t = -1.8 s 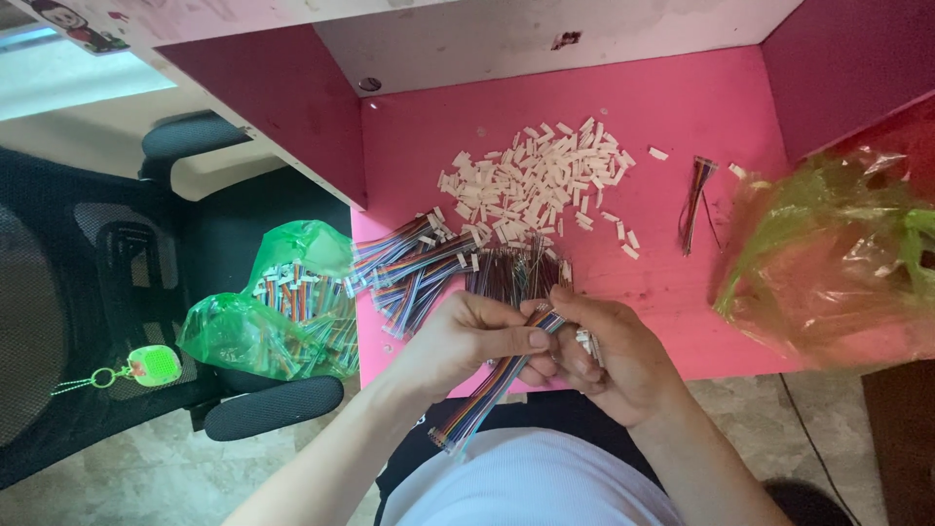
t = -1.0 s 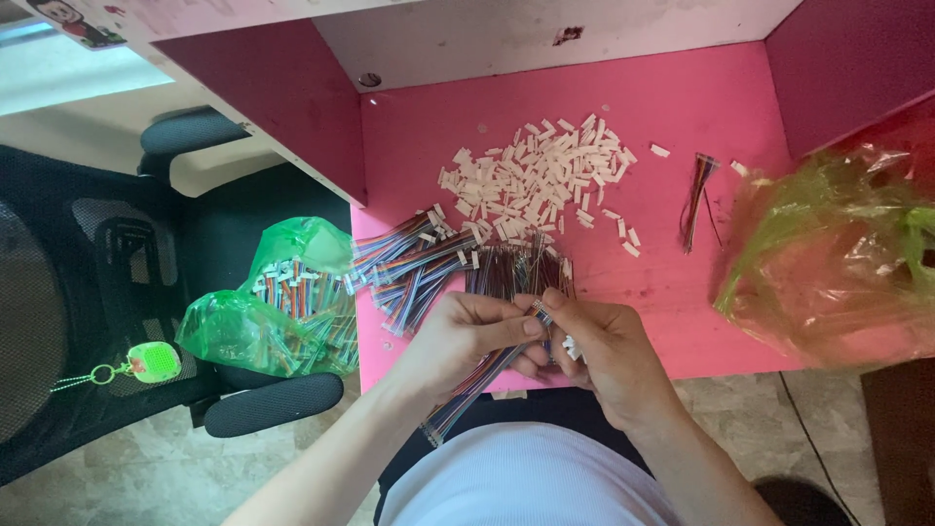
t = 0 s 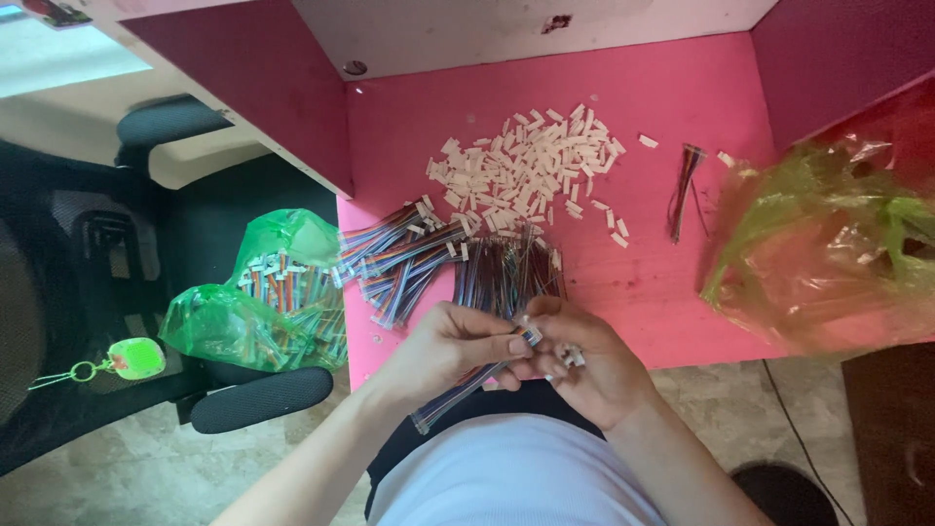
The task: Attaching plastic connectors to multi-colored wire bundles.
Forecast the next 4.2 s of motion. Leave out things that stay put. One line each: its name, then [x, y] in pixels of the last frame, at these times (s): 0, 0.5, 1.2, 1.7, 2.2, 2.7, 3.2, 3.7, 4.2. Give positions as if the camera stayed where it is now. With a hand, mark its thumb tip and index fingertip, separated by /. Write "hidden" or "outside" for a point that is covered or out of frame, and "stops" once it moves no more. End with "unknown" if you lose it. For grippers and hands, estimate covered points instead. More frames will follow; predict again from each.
multi-colored wire bundle: [472, 381] [463, 377] [450, 363] [444, 360] [445, 357] [448, 359] stops
handful of white plastic connectors: [571, 355] [585, 377] [592, 332] stops
left hand: [519, 342]/[534, 349] [516, 350]/[524, 359] [512, 348]/[513, 363] [517, 347]/[511, 362] [517, 349]/[510, 362] [520, 348]/[514, 362] [519, 347]/[510, 362] [520, 351]/[514, 364] [521, 347]/[518, 360]
right hand: [546, 319]/[534, 313] [548, 338]/[531, 341] [555, 336]/[538, 331] [553, 335]/[535, 326] [551, 336]/[538, 329] [549, 336]/[534, 326] [550, 341]/[538, 331] stops

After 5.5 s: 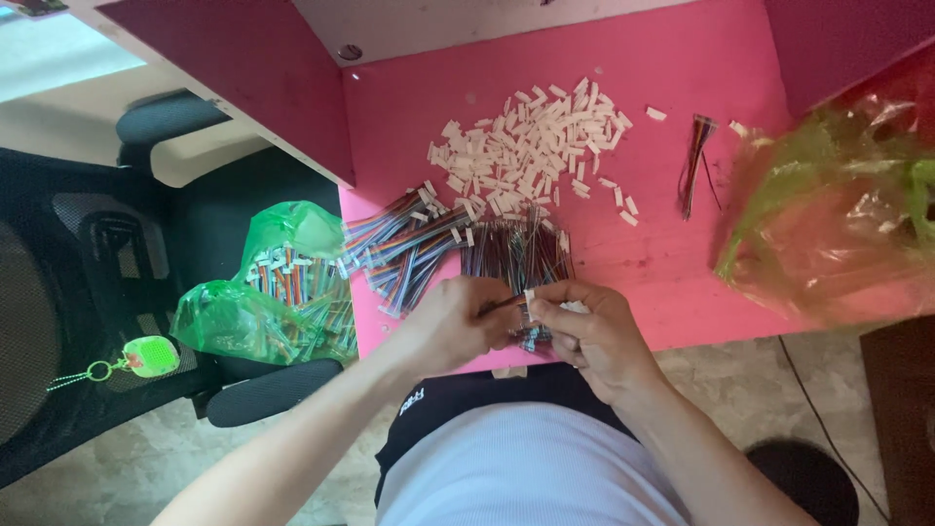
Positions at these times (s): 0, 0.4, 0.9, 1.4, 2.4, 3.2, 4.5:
multi-colored wire bundle: [475, 316] [417, 256] hidden hidden hidden hidden hidden
multi-colored wire bundle: hidden hidden hidden [507, 275] [484, 361] [482, 368] [426, 333]
handful of white plastic connectors: [576, 307] [613, 314] [527, 351] [562, 343] [590, 339] hidden hidden
left hand: [518, 316]/[504, 324] [465, 289]/[466, 250] [467, 328]/[467, 320] [517, 318]/[533, 321] [526, 312]/[539, 317] [535, 324]/[543, 333] [457, 288]/[472, 293]
right hand: [540, 306]/[535, 302] [608, 265]/[584, 287] [498, 315]/[489, 335] [520, 348]/[522, 365] [565, 278]/[557, 320] [557, 284]/[547, 321] [611, 236]/[597, 254]

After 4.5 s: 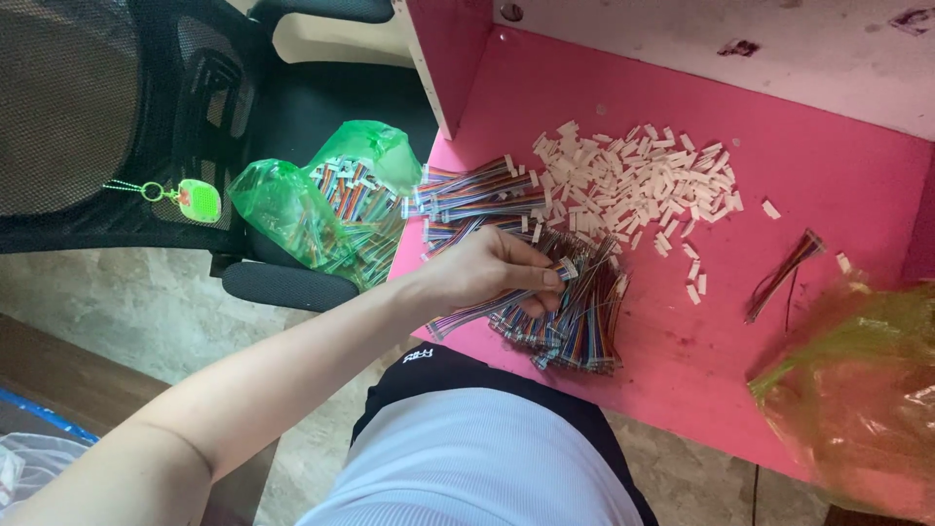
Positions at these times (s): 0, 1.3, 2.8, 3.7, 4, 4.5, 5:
multi-colored wire bundle: [500, 302] [539, 347] [527, 330] [524, 330] [532, 338] [538, 331] [552, 325]
white plastic connector: hidden [609, 323] [615, 338] [612, 335] [613, 332] [627, 338] [632, 339]
handful of white plastic connectors: hidden [646, 365] [676, 364] [666, 357] [661, 357] [688, 360] [684, 361]
left hand: [553, 277]/[558, 289] [598, 334]/[604, 339] [598, 343]/[594, 353] [595, 346]/[582, 355] [600, 346]/[585, 355] [603, 318]/[602, 329] [613, 340]/[590, 352]
right hand: [692, 301]/[669, 310] [633, 323]/[626, 301] [632, 344]/[616, 331] [615, 344]/[609, 333] [615, 337]/[611, 329] [637, 339]/[625, 325] [638, 343]/[630, 329]

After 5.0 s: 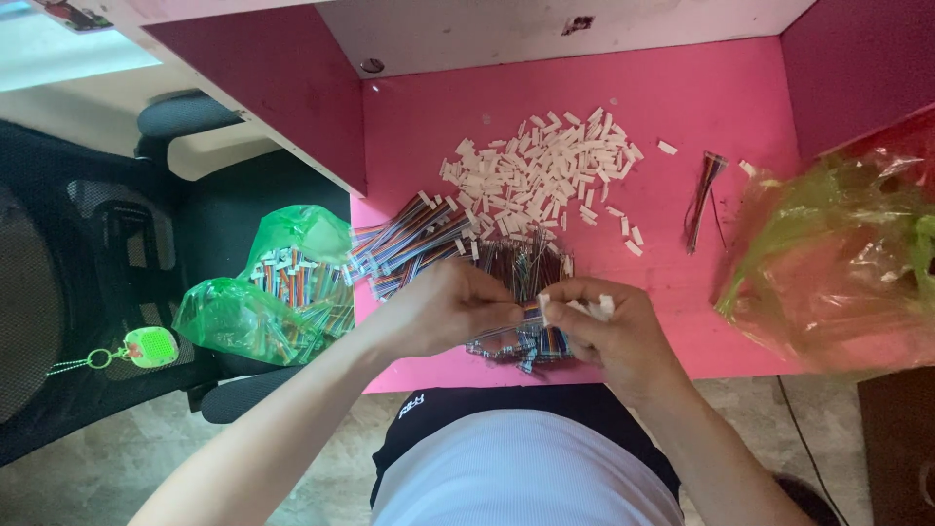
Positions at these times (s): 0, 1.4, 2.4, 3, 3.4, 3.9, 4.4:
multi-colored wire bundle: [470, 327] [414, 237] hidden hidden hidden hidden hidden
multi-colored wire bundle: hidden hidden [515, 282] [511, 298] [507, 354] [514, 350] [517, 344]
handful of white plastic connectors: [599, 307] [608, 311] hidden [573, 368] [608, 289] stops
left hand: [519, 318]/[510, 337] [463, 233]/[460, 221] [513, 340]/[522, 313] [504, 226]/[527, 228] [554, 311]/[559, 318] [550, 311]/[563, 304] [551, 304]/[555, 300]
right hand: [554, 308]/[546, 299] [601, 265]/[576, 292] [531, 345]/[534, 362] [525, 372]/[522, 386] [568, 276]/[550, 287] [556, 289]/[551, 280] [567, 281]/[561, 274]

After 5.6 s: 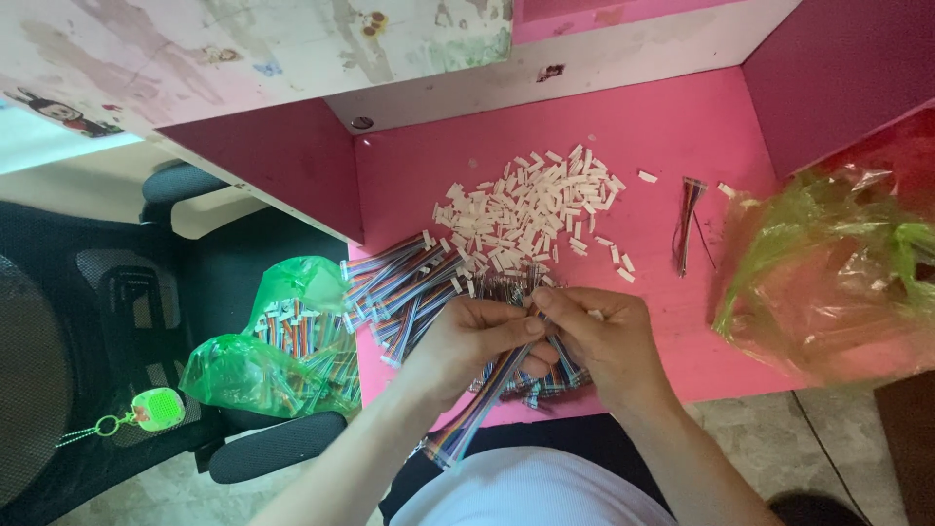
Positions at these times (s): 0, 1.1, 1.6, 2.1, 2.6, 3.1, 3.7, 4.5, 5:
multi-colored wire bundle: [486, 392] [480, 391] [475, 396] [459, 391] [458, 386] [455, 378] [456, 381] [459, 374] [465, 361]
white plastic connector: hidden [539, 343] [541, 353] [541, 364] [540, 356] [535, 353] [529, 359] [532, 349] [525, 348]
handful of white plastic connectors: [595, 314] [586, 355] [580, 378] [598, 387] [600, 381] [590, 351] [582, 358] [581, 352] [568, 352]
left hand: [537, 329]/[549, 340] [525, 352]/[537, 364] [525, 365]/[537, 373] [519, 377]/[522, 389] [520, 371]/[520, 384] [517, 366]/[513, 380] [515, 372]/[511, 384] [518, 368]/[513, 383] [518, 362]/[503, 383]
right hand: [547, 298]/[535, 303] [571, 321]/[549, 318] [561, 337]/[537, 335] [559, 358]/[539, 356] [559, 353]/[541, 352] [549, 353]/[539, 352] [538, 370]/[535, 363] [542, 360]/[535, 353] [532, 358]/[527, 348]

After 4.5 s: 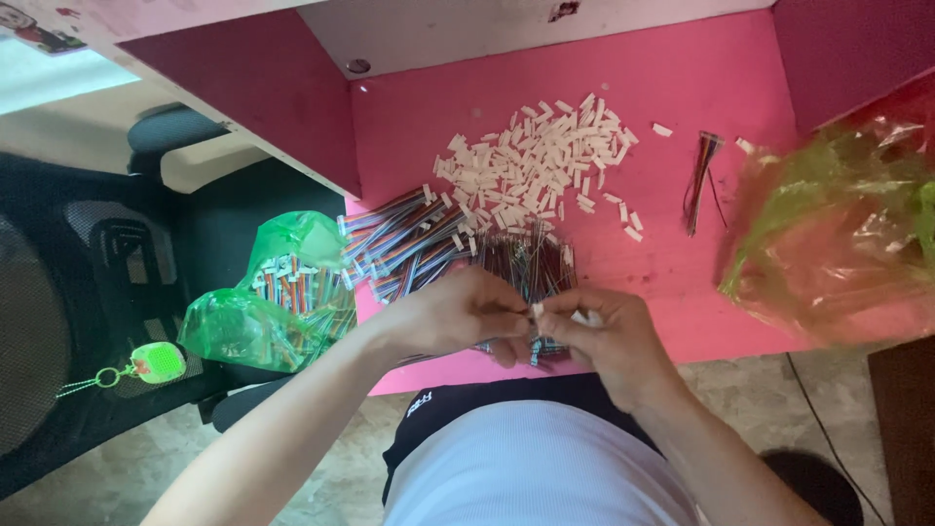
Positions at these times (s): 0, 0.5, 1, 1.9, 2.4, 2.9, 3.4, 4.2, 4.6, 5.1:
multi-colored wire bundle: [460, 336] [466, 323] [472, 316] [410, 248] hidden hidden hidden hidden hidden hidden
multi-colored wire bundle: hidden hidden hidden hidden hidden hidden [510, 289] [514, 267] [514, 280] [500, 301]
handful of white plastic connectors: [586, 317] [573, 317] [575, 311] hidden hidden hidden [556, 333] [566, 338] [571, 330] [577, 319]
left hand: [521, 330]/[515, 346] [521, 324]/[505, 346] [518, 317]/[503, 324] [458, 270]/[459, 238] [524, 346]/[511, 317] [506, 323]/[512, 316] [507, 318]/[506, 310] [510, 319]/[532, 331] [524, 319]/[539, 318] [511, 246]/[520, 260]
right hand: [545, 324]/[538, 318] [535, 321]/[530, 311] [539, 306]/[534, 301] [598, 263]/[579, 279] [569, 288]/[555, 302] [533, 312]/[517, 342] [527, 304]/[534, 318] [527, 332]/[525, 351] [523, 350]/[515, 359] [530, 356]/[522, 369]

